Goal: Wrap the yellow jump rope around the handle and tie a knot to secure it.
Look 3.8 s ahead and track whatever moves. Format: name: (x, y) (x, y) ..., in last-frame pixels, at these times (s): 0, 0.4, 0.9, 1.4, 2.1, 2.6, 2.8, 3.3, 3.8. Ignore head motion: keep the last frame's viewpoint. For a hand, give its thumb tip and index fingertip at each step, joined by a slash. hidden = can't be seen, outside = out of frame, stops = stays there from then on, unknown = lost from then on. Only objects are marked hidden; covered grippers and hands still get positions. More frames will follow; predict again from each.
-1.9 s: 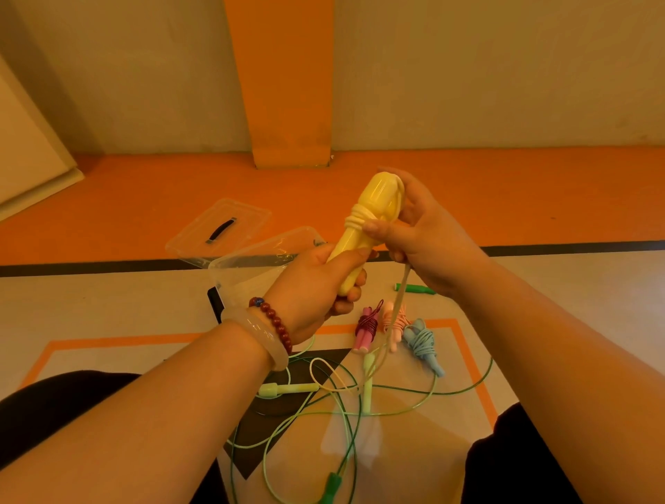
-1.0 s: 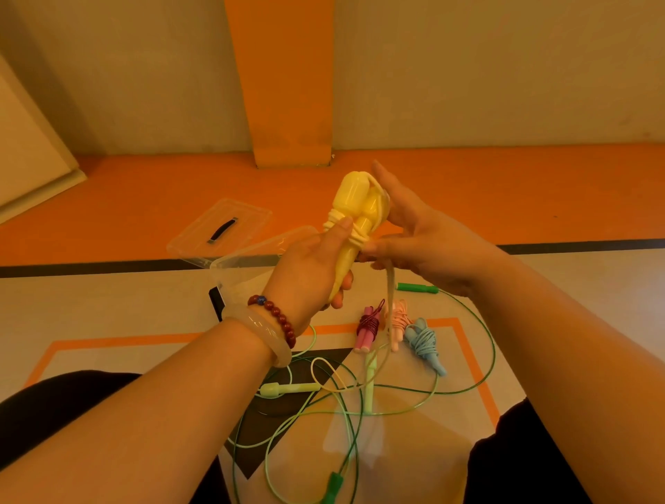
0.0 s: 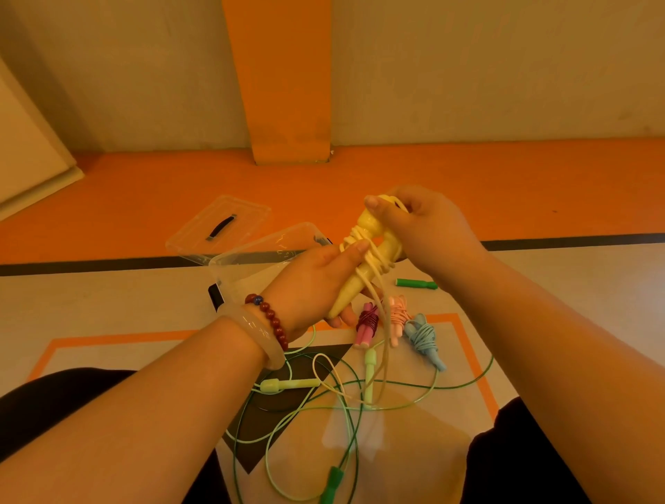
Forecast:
yellow jump rope: (368, 247) (334, 209) (323, 211) (326, 206) (340, 212) (334, 215) (320, 214) (340, 218) (332, 215)
left hand: (365, 238)/(378, 266) (327, 202)/(339, 229) (307, 190)/(330, 222) (333, 202)/(337, 220) (335, 196)/(358, 233) (340, 212)/(344, 217) (333, 206)/(333, 221) (358, 232)/(367, 224) (342, 203)/(354, 219)
right hand: (367, 194)/(368, 213) (347, 222)/(333, 258) (349, 227)/(340, 240) (360, 220)/(347, 238) (360, 226)/(340, 207) (346, 223)/(338, 213) (340, 229)/(330, 209) (362, 227)/(364, 226) (355, 225)/(360, 228)

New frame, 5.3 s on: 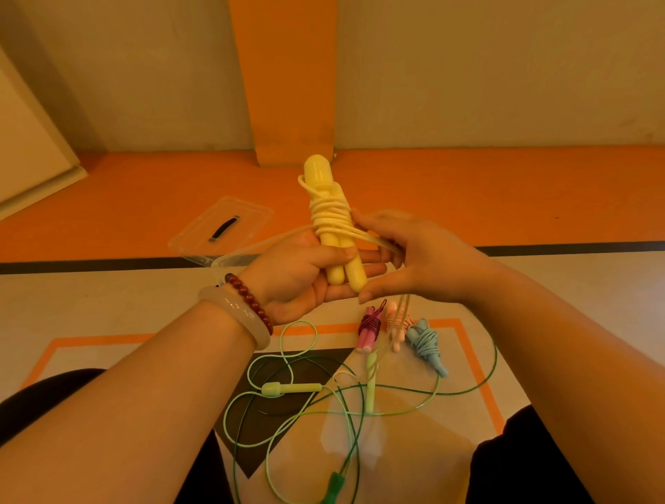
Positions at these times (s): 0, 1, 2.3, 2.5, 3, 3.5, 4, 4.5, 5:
yellow jump rope: (331, 218) (330, 226) (335, 205) (338, 206) (350, 217) (346, 214) (355, 210) (351, 206) (357, 208)
left hand: (359, 254)/(377, 236) (340, 256)/(359, 255) (321, 193)/(356, 229) (321, 193)/(355, 236) (335, 204)/(367, 253) (337, 209)/(338, 215) (359, 221)/(366, 231) (329, 202)/(360, 218) (330, 204)/(349, 228)
right hand: (359, 295)/(343, 213) (349, 257)/(341, 222) (359, 223)/(357, 212) (363, 222)/(359, 220) (367, 235)/(363, 229) (352, 231)/(360, 214) (367, 228)/(370, 212) (368, 224)/(372, 241) (368, 223)/(363, 238)

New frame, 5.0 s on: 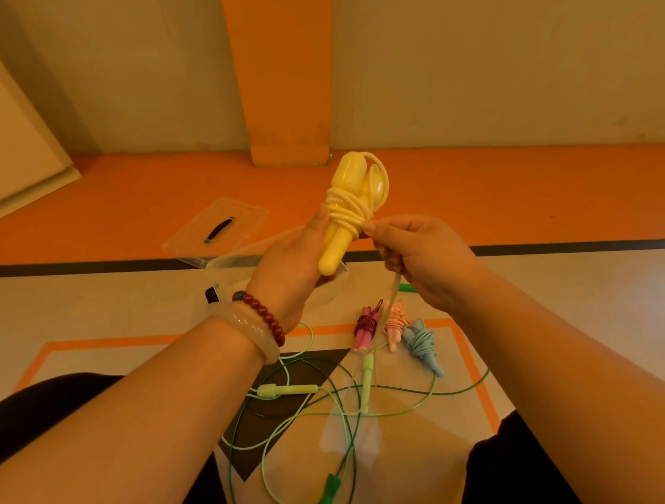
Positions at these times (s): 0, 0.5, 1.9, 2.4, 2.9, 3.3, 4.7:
yellow jump rope: (349, 209) (332, 219) (331, 229) (328, 229) (332, 238) (325, 237) (316, 235)
left hand: (322, 205)/(341, 230) (343, 208)/(330, 230) (333, 206)/(349, 226) (324, 214)/(344, 215) (339, 218)/(355, 227) (323, 216)/(341, 218) (346, 234)/(332, 229)
right hand: (361, 224)/(356, 239) (339, 231)/(340, 252) (340, 243)/(349, 248) (335, 254)/(351, 244) (336, 271)/(350, 257) (345, 246)/(351, 249) (344, 253)/(352, 261)

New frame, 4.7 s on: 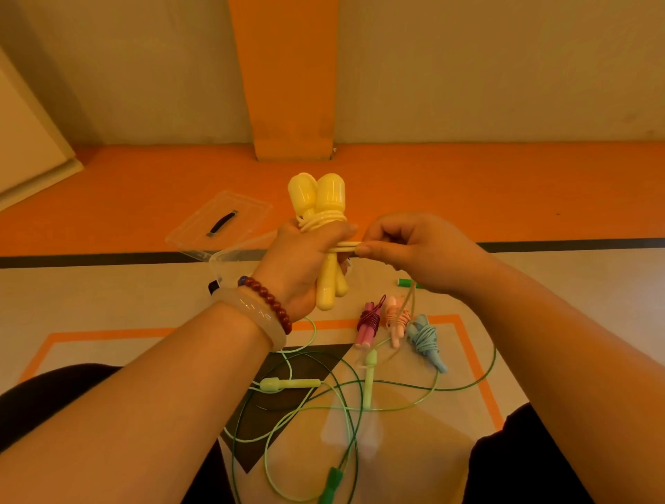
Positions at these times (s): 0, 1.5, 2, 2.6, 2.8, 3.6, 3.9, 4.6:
yellow jump rope: (323, 229) (324, 228) (339, 215) (327, 222) (331, 224) stops
left hand: (354, 228)/(339, 223) (349, 210)/(343, 216) (337, 201)/(354, 203) (347, 203)/(348, 212) (341, 208)/(349, 214) (349, 208)/(344, 208) (337, 202)/(348, 202) (355, 218)/(346, 212)
right hand: (352, 246)/(360, 254) (346, 244)/(349, 246) (368, 226)/(364, 245) (339, 238)/(343, 257) (338, 241)/(346, 257) (360, 238)/(364, 262) (368, 225)/(373, 255) (344, 237)/(346, 261)

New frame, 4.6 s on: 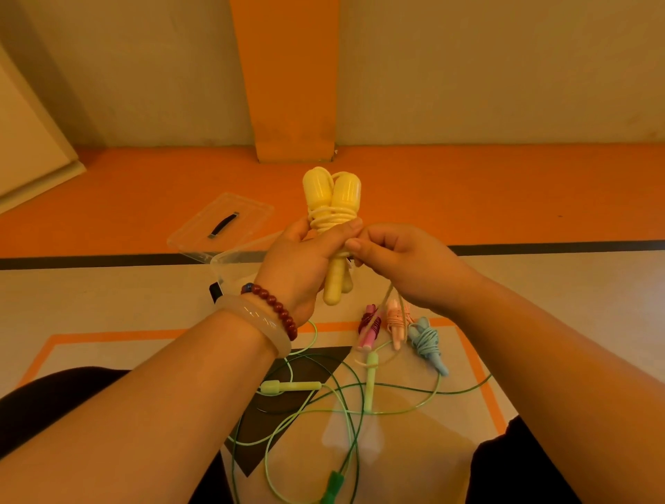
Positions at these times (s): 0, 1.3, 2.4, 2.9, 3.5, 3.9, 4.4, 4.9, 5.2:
yellow jump rope: (334, 224) (333, 223) (333, 224) (318, 205) (335, 237) (338, 225) (335, 225) (321, 226) (320, 226)
left hand: (357, 221)/(348, 215) (344, 208)/(352, 207) (371, 223)/(346, 211) (336, 204)/(335, 200) (343, 237)/(359, 227) (348, 213)/(360, 219) (336, 223)/(352, 214) (360, 229)/(348, 226) (342, 231)/(342, 227)
right hand: (345, 240)/(347, 264) (371, 218)/(383, 259) (372, 236)/(367, 263) (380, 236)/(370, 247) (365, 242)/(363, 249) (366, 224)/(365, 235) (358, 233)/(366, 249) (354, 250)/(352, 259) (374, 232)/(367, 248)

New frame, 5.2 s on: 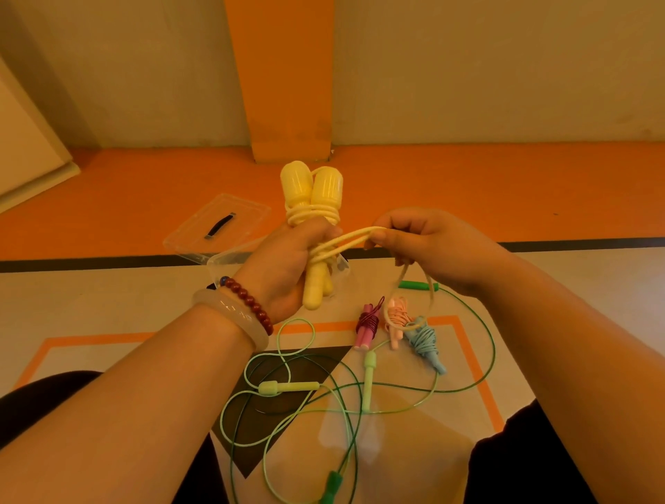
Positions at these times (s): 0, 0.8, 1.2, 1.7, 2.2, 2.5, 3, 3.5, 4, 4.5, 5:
yellow jump rope: (315, 225) (324, 230) (322, 237) (333, 233) (329, 237) (322, 233) (334, 229) (337, 234) (344, 234) (343, 240) (332, 234)
left hand: (337, 231)/(337, 227) (338, 223)/(347, 222) (359, 224)/(343, 229) (347, 222)/(352, 215) (367, 220)/(358, 226) (356, 212)/(336, 209) (343, 215)/(346, 217) (349, 208)/(345, 224) (342, 211)/(359, 223) (358, 208)/(362, 233) (327, 210)/(347, 219)
right hand: (369, 232)/(363, 247) (365, 230)/(355, 248) (347, 240)/(351, 263) (354, 238)/(357, 254) (347, 252)/(351, 268) (339, 250)/(343, 262) (330, 255)/(333, 276) (363, 249)/(360, 273) (359, 229)/(358, 250) (352, 237)/(351, 258) (374, 234)/(370, 241)

